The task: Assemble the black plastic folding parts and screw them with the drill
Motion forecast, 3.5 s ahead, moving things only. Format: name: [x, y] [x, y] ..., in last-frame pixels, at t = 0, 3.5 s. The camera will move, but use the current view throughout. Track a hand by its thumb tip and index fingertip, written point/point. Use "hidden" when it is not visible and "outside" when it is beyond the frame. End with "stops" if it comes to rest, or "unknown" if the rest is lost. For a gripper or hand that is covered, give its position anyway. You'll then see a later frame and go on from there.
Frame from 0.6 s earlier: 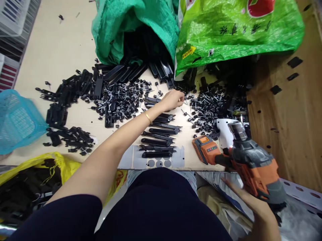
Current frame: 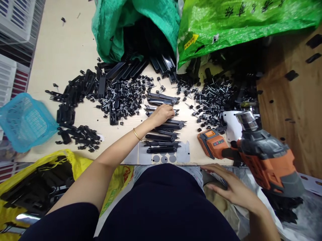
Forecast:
orange cordless drill: [254, 157] [216, 148]
left hand: [175, 115]/[173, 117] [165, 132]/[166, 117]
right hand: [207, 184]/[200, 168] [196, 154]/[196, 149]

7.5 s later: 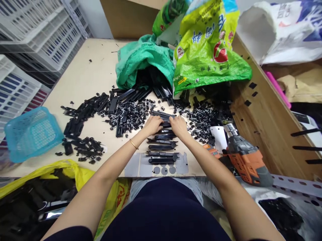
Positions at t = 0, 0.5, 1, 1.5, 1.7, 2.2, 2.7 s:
handful of black folding parts: hidden [154, 167] [162, 157] [170, 157] [170, 159] [171, 164] [177, 167]
left hand: [162, 126]/[162, 123] [165, 164]/[167, 160] [167, 160]/[168, 147] [171, 164]/[170, 149] [166, 164]/[172, 147] [176, 169]/[173, 155] [173, 170]/[181, 154]
right hand: [170, 120]/[171, 121] [163, 153]/[170, 148] [172, 143]/[172, 155] [175, 151]/[176, 158] [174, 151]/[175, 161] [182, 161]/[179, 168] [183, 157]/[183, 172]

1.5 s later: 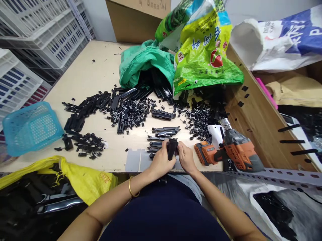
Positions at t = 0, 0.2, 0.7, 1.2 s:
handful of black folding parts: [171, 150] [171, 153] [172, 157] [177, 160]
left hand: [172, 157]/[171, 143] [168, 158]/[173, 142] [177, 162]/[174, 149] [174, 164]/[181, 149]
right hand: [177, 144]/[177, 151] [175, 144]/[176, 155] [183, 153]/[179, 161] [183, 151]/[183, 166]

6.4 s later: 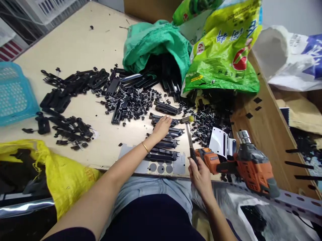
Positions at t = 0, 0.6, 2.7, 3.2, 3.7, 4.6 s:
small hammer: [190, 139] [210, 127] hidden hidden [229, 146] hidden
left hand: [166, 124]/[172, 119] [168, 123]/[171, 119] [182, 157]/[180, 142] [179, 158]/[177, 142] [175, 163]/[179, 177] [152, 141]/[151, 142]
right hand: [190, 159]/[188, 158] [195, 149]/[196, 145] unknown

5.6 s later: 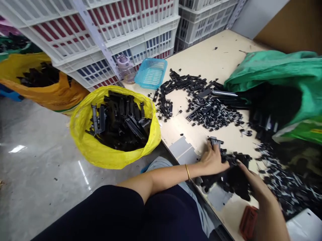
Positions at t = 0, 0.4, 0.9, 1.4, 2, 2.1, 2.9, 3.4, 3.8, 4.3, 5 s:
batch of black folding parts: [226, 173] [226, 168] [236, 159] [110, 119] [109, 125] [109, 125] hidden hidden hidden hidden hidden
yellow sack of parts: [117, 126] [117, 126] [117, 126] [117, 126] [118, 123] [117, 124] [108, 124] [112, 122] stops
left hand: [229, 164]/[218, 146] [219, 155]/[210, 142] unknown

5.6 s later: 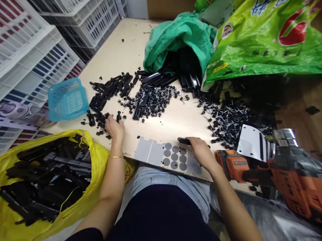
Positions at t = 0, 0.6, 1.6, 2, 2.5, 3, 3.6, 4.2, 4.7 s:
black plastic housing: [187, 141] [191, 146] [183, 145] [183, 145] [181, 145] [182, 146] [182, 145] [183, 145] [185, 144]
slim black plastic lever: [119, 117] [169, 139] [175, 142] [176, 143] [171, 142] [171, 143] [173, 144] [175, 142] [178, 139]
left hand: [120, 121]/[114, 115] [164, 141]/[166, 136] [178, 141]/[179, 137] [179, 143]/[180, 140] [174, 144]/[176, 139] [175, 142]/[175, 139] [176, 143]/[177, 141] [177, 143]/[179, 142] [180, 139]/[180, 138]
right hand: [190, 145]/[184, 139] [195, 144]/[195, 138] [182, 146]/[181, 139] [182, 147]/[181, 139] [181, 147]/[180, 139] [181, 146]/[180, 138] [181, 146]/[180, 137] [181, 146]/[180, 137] [182, 144]/[183, 136]

